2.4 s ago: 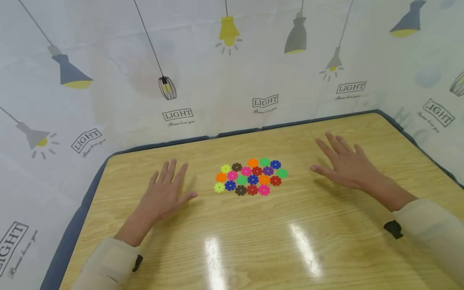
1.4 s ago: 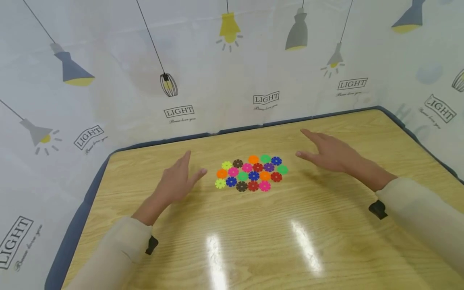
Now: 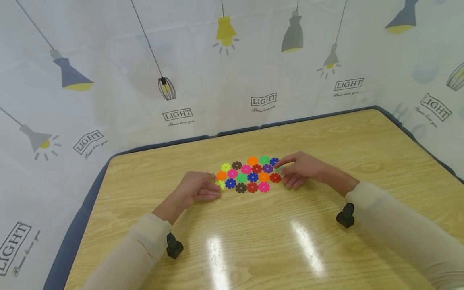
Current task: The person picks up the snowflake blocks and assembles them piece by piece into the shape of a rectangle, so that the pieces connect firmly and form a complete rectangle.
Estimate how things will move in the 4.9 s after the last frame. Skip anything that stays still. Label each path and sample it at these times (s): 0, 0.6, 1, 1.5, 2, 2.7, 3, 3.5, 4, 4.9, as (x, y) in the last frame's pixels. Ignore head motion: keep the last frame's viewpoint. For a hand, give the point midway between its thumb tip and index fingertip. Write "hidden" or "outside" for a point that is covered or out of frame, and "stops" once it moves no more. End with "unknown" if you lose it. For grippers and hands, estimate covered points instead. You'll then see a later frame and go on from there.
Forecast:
yellow snowflake block: (220, 184) (220, 184) (220, 185) (219, 184) (223, 177) (232, 166) (238, 168) (241, 170) (235, 165) (226, 175)
red snowflake block: (276, 178) (276, 178) (275, 178) (277, 178) (274, 173) (255, 165) (250, 165) (251, 167) (243, 164) (234, 174)
left hand: (217, 175) (219, 181) (221, 183) (222, 186) (226, 180) (234, 170) (239, 171) (243, 173) (237, 170) (229, 179)
right hand: (276, 168) (273, 174) (274, 177) (277, 178) (273, 173) (256, 165) (251, 166) (251, 169) (258, 159) (281, 168)

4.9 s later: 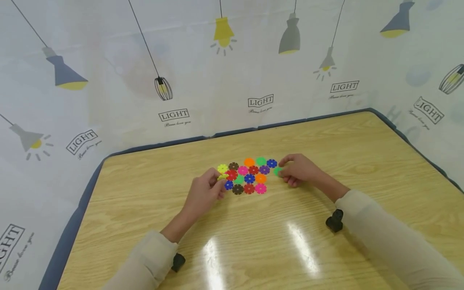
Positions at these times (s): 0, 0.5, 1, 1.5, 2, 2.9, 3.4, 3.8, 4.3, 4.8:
yellow snowflake block: (223, 176) (223, 175) (225, 171) (231, 171) (235, 172) (230, 180) hidden hidden hidden hidden
red snowflake block: (231, 175) (232, 173) (233, 171) (241, 169) (243, 172) (239, 177) (229, 177) stops
green snowflake block: (278, 172) (278, 170) (269, 163) (255, 167) (253, 171) (247, 170) (236, 173) stops
blue snowflake block: (272, 163) (272, 163) (272, 163) (272, 163) (272, 163) (272, 163) (272, 163) (271, 162) (273, 161) (260, 162)
left hand: (226, 180) (226, 177) (228, 173) (233, 173) (236, 176) (241, 169) (230, 173) (231, 174) (231, 171) (233, 170)
right hand: (277, 170) (278, 174) (268, 166) (256, 170) (254, 175) (256, 163) (270, 154) (268, 161) (270, 161) (260, 164)

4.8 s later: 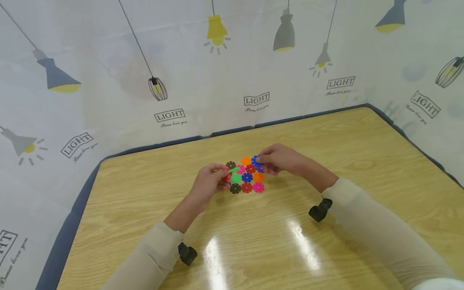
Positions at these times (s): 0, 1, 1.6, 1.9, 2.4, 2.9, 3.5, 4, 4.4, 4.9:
red snowflake block: (227, 177) (231, 178) (230, 178) (231, 179) (224, 179) (216, 180) (217, 185) (218, 186) (220, 185) hidden
green snowflake block: (234, 171) (238, 171) (237, 172) (238, 172) (230, 171) (221, 169) (221, 176) (222, 177) (225, 178) (229, 178)
blue snowflake block: (257, 161) (246, 168) (245, 170) (244, 169) (241, 167) (227, 165) (228, 170) (228, 171) (230, 171) (236, 170)
purple snowflake block: (260, 168) (260, 168) (260, 168) (260, 168) (260, 168) (260, 168) (260, 168) (263, 167) (258, 161) (247, 164)
right hand: (257, 162) (247, 168) (245, 169) (245, 169) (245, 165) (259, 157) (261, 169) (263, 168) (257, 161) (248, 165)

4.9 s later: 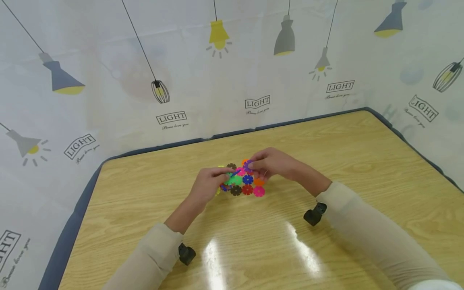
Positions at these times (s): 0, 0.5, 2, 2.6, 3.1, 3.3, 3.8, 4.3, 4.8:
yellow snowflake block: (218, 191) hidden (209, 196) (210, 196) (210, 193) (211, 193) (213, 192) stops
green snowflake block: (231, 180) (233, 181) (221, 184) (223, 184) (222, 183) (223, 183) (225, 180) (229, 183) (229, 184)
blue snowflake block: (237, 172) hidden (226, 178) (228, 176) (228, 176) (228, 176) (232, 172) (235, 174) (237, 175)
purple snowflake block: (248, 166) (245, 169) (233, 171) (235, 171) (235, 171) (236, 171) (239, 168) (242, 170) (242, 172)
green snowflake block: (258, 162) (258, 162) (258, 162) (259, 164) (259, 160) (257, 161) (249, 163) stops
left hand: (233, 172) (235, 174) (225, 176) (225, 175) (226, 174) (226, 173) (230, 170) (233, 171) (234, 171)
right hand: (249, 167) (246, 171) (257, 159) (261, 165) (259, 161) (257, 163) (251, 164) stops

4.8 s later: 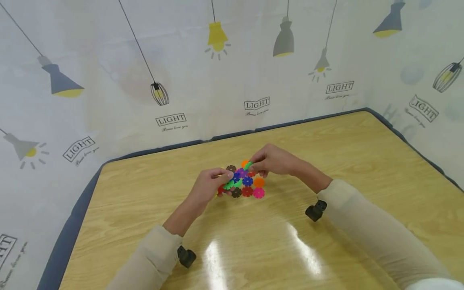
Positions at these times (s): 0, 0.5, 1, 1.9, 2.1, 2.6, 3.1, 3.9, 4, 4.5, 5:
yellow snowflake block: (216, 195) (217, 200) (215, 204) (207, 204) (207, 204) hidden hidden hidden hidden (216, 204) (227, 212)
red snowflake block: (221, 190) (222, 192) (222, 196) (215, 197) (214, 196) (216, 194) hidden hidden hidden (221, 197) (231, 202)
green snowflake block: (229, 185) (230, 186) (228, 189) (220, 191) (219, 189) (221, 191) hidden hidden hidden (229, 191) (234, 193)
blue snowflake block: (236, 176) (235, 177) (233, 181) (226, 184) (225, 183) (227, 186) (227, 185) hidden hidden hidden (237, 184)
purple snowflake block: (241, 173) (240, 171) (239, 174) (231, 177) (230, 176) (232, 177) (233, 177) (236, 179) (236, 179) (238, 175) (239, 176)
green snowflake block: (248, 166) (243, 162) (243, 166) (238, 170) (236, 168) (240, 171) (241, 173) (244, 175) (245, 176) (243, 168) (242, 167)
orange snowflake block: (259, 183) (259, 183) (259, 183) (260, 180) (262, 178) (260, 167) (251, 169) (254, 172) (254, 174) (247, 160) (245, 158)
left hand: (234, 173) (233, 175) (233, 178) (226, 181) (226, 179) (227, 181) (228, 181) (231, 181) (231, 181) (234, 178) (238, 176)
right hand: (250, 168) (247, 165) (248, 163) (260, 179) (262, 178) (259, 170) (252, 170) (254, 173) (254, 173) (251, 165) (247, 161)

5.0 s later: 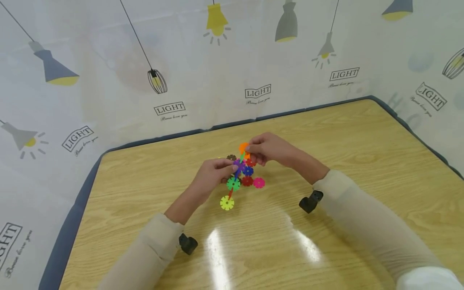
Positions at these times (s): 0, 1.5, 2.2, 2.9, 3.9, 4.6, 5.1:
yellow snowflake block: (227, 203) (242, 213) (243, 214) (249, 215) (249, 217) (245, 220) (244, 223)
red snowflake block: (231, 193) (240, 204) (241, 205) (246, 207) (246, 208) (242, 212) (240, 214)
green snowflake block: (233, 184) (237, 194) (238, 196) (244, 197) (243, 199) (238, 203) (237, 205)
blue snowflake block: (237, 175) (235, 188) (235, 188) (241, 190) (240, 191) (234, 195) (234, 197)
purple snowflake block: (239, 167) (232, 180) (232, 179) (238, 181) (236, 182) (231, 186) (231, 188)
green snowflake block: (242, 158) (230, 169) (230, 170) (236, 171) (233, 173) (229, 178) (229, 180)
orange snowflake block: (245, 149) (227, 160) (226, 161) (232, 162) (229, 165) (225, 170) (226, 171)
red snowflake block: (251, 161) (251, 162) (252, 154) (243, 159) (237, 162) (232, 168) (233, 168)
left hand: (238, 167) (229, 164) (228, 164) (233, 163) (230, 166) (226, 172) (227, 172)
right hand: (248, 152) (252, 161) (252, 159) (245, 162) (248, 163) (249, 171) (250, 168)

